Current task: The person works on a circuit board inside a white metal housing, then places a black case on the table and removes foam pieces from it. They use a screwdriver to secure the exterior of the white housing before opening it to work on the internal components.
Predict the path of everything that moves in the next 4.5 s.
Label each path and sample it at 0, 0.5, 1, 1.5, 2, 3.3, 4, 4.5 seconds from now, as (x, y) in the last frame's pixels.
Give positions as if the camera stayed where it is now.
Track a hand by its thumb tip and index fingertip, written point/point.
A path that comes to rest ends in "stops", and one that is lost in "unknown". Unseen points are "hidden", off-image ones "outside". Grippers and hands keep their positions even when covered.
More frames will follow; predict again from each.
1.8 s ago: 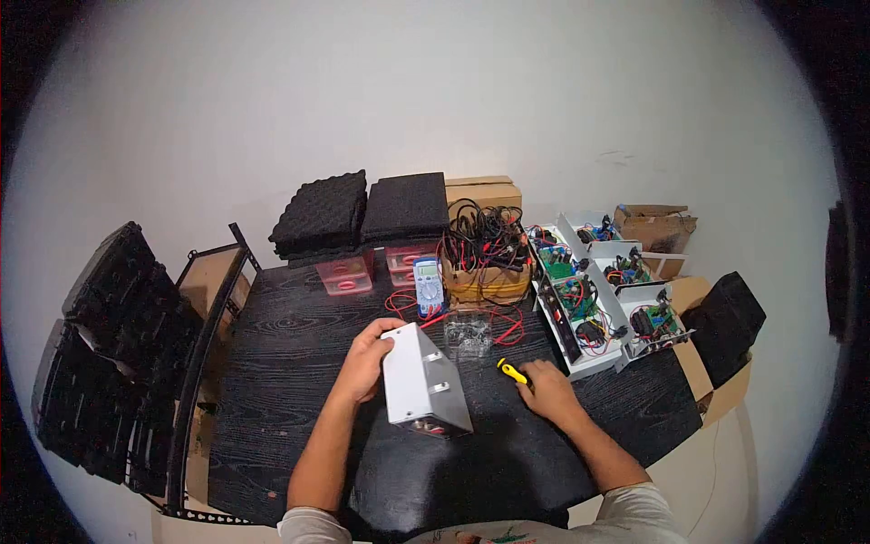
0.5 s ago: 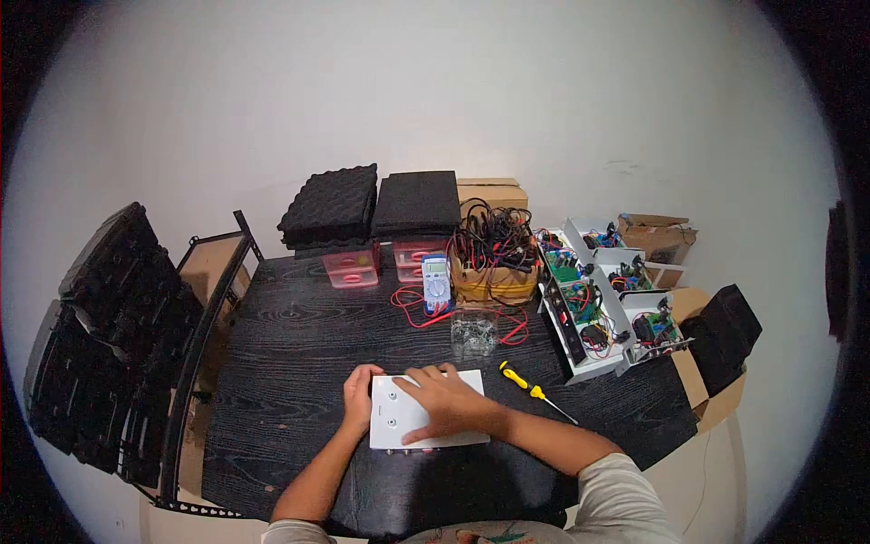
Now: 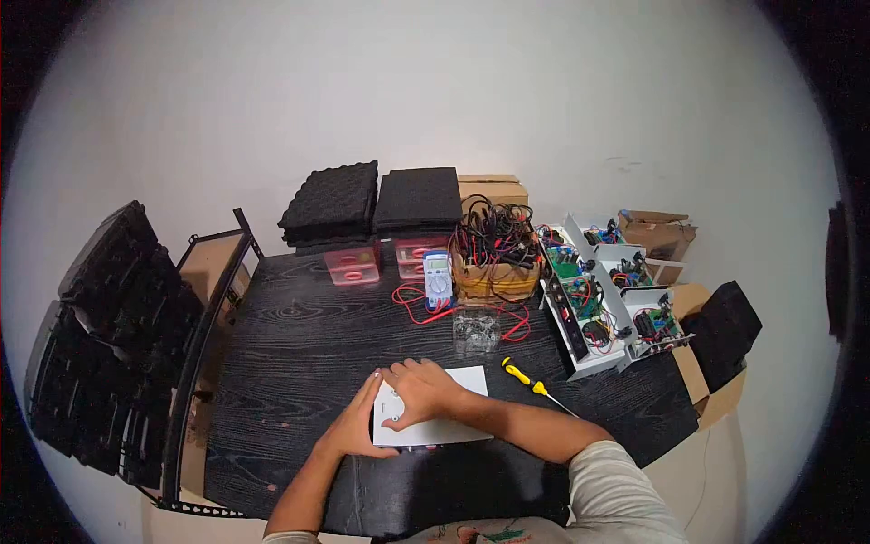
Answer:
white metal housing cover: (432, 409) (438, 397) (443, 396) (445, 387) (442, 371) (438, 384) (413, 398) (558, 399)
white housing base with circuit board: hidden (437, 430) (439, 428) (439, 419) stops
left hand: (396, 455)/(378, 373) (397, 456)/(371, 376) (399, 458)/(374, 370) (397, 454)/(376, 369) (394, 455)/(375, 372) (399, 411)/(374, 365) (379, 408)/(341, 381) (380, 404)/(357, 365)
right hand: (390, 425)/(388, 371) (391, 404)/(393, 365) (394, 397)/(390, 371) (393, 386)/(387, 370) (386, 372)/(383, 369) (486, 398)/(489, 354) (428, 467)/(415, 437) (596, 402)/(583, 393)

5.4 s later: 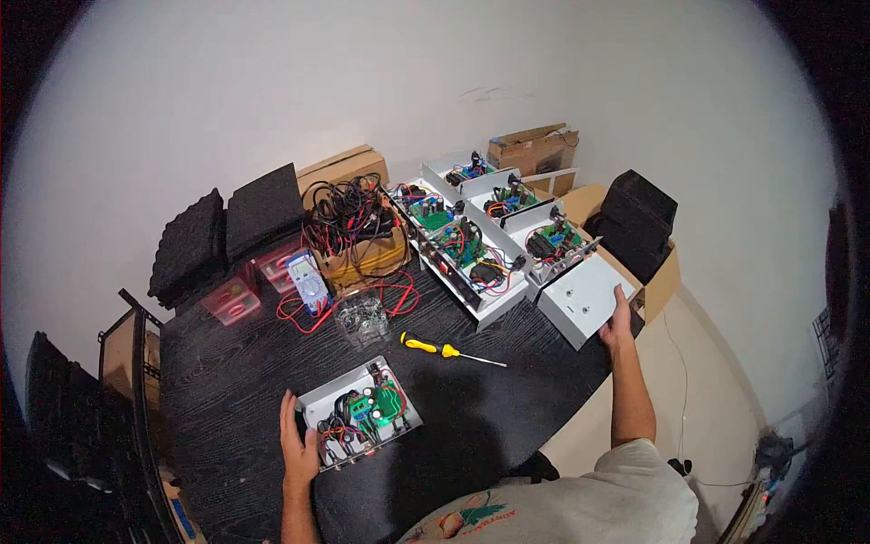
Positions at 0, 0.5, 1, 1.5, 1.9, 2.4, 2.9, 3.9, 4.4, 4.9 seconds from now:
white metal housing cover: (586, 298) (552, 316) stops
yellow and black screwdriver: (450, 351) (450, 351) (432, 349) (345, 352) (324, 366) (326, 367) (319, 379) (369, 441) (326, 363) (325, 365)
left hand: (314, 427)/(293, 396) (305, 441)/(295, 395) (299, 424)/(306, 378) (299, 416)/(316, 383) (304, 412)/(316, 387) (307, 411)/(317, 388) (306, 412)/(318, 387) (326, 411)/(331, 394) (322, 406)/(322, 391) (324, 406)/(324, 391)
right hand: (618, 283)/(599, 282) (647, 283)/(636, 295) (430, 355)/(431, 335) (346, 350)/(337, 337) (327, 368)/(317, 356) (331, 368)/(316, 356) (326, 380)/(309, 366) (355, 449)/(341, 442) (309, 376)/(308, 357) (310, 379)/(310, 359)

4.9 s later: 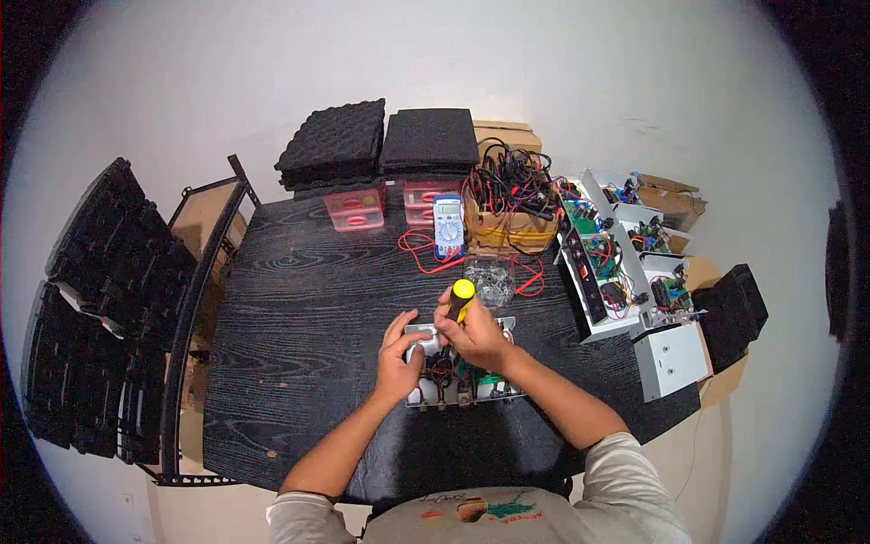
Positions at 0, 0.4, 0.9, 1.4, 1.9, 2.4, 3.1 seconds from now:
yellow and black screwdriver: (457, 313) (458, 315) (458, 317) (455, 318) (447, 317) (448, 331) hidden
right hand: (436, 320)/(439, 301) (437, 322)/(441, 304) (441, 325)/(435, 307) (437, 330)/(432, 309) (446, 328)/(439, 286) (435, 320)/(453, 301) (436, 344)/(427, 321)

